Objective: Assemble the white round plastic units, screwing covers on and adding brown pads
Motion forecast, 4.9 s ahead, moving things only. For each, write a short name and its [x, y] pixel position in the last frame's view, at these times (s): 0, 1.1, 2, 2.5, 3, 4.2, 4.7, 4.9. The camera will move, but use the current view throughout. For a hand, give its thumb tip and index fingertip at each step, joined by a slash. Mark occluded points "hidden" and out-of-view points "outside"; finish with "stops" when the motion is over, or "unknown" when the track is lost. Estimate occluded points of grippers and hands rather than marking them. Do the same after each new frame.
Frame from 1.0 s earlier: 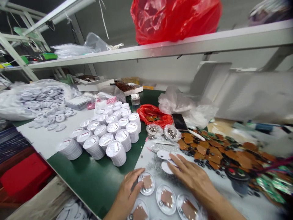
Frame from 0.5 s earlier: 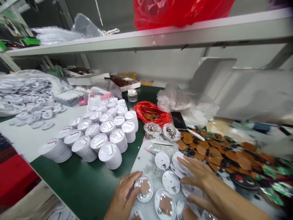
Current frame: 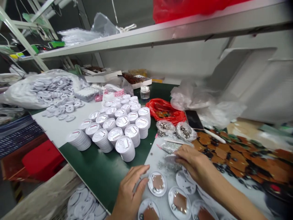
white round cover: [173, 160] [160, 182] [156, 185] [157, 187] [156, 177] [155, 186] stops
white round housing with brown board: [157, 183] [157, 183] [154, 186] [155, 189] [153, 180] [155, 188] hidden hidden
left hand: [148, 179]/[151, 167] [146, 193]/[148, 164] [147, 189]/[150, 165] [151, 181]/[154, 171] [148, 172]/[151, 174] [146, 180]/[151, 177] [155, 186]/[162, 187] [155, 187]/[162, 187]
right hand: [176, 157]/[171, 159] [166, 189]/[156, 181] [160, 190]/[153, 194] [156, 184]/[149, 174] unknown

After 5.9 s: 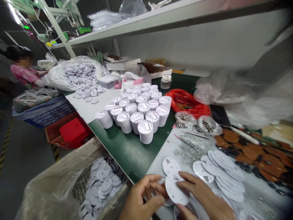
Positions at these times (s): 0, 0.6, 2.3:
white round cover: [177, 188] [168, 189] [165, 189]
left hand: [163, 195]/[160, 178] [159, 204]/[157, 164] [165, 179]/[161, 182]
right hand: [183, 198]/[179, 185] [170, 199]/[169, 187] [213, 161]/[211, 153]

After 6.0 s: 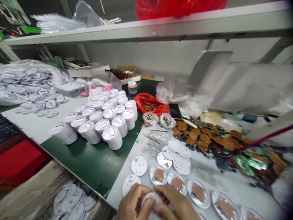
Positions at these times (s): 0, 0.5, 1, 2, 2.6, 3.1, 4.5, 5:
white round cover: [176, 146] [176, 143] [152, 179] [157, 173] [153, 173] [156, 176] hidden hidden
white round cover: hidden hidden hidden hidden hidden hidden [183, 185] [176, 182]
right hand: [161, 189]/[158, 178] [172, 145]/[174, 140] [159, 195]/[156, 179] [160, 181]/[158, 170] [156, 172]/[155, 177] [165, 168]/[163, 160] [187, 193]/[182, 178] [177, 189]/[176, 176]

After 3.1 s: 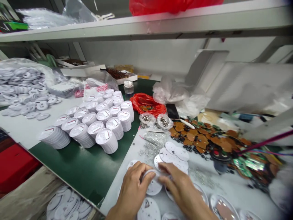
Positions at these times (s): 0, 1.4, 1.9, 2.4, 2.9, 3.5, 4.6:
white round cover: hidden [181, 189] [174, 186] [175, 188] [172, 190] stops
left hand: [152, 171]/[153, 177] [160, 195]/[168, 167] [163, 191]/[170, 169] [173, 186]/[174, 187] [170, 182]/[170, 190] [167, 179]/[170, 170] outside/[167, 200]
right hand: [163, 172]/[160, 164] [185, 199]/[180, 184] [174, 194]/[173, 181] [178, 188]/[175, 186] [172, 194]/[169, 187] [175, 146]/[174, 146] outside

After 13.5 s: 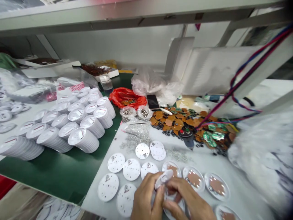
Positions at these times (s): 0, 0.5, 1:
white round cover: [163, 179] [216, 216] [203, 214]
left hand: [162, 183]/[165, 175] outside/[187, 182] [187, 214]/[191, 184]
right hand: [169, 199]/[169, 188] outside/[214, 217] outside/[202, 215]

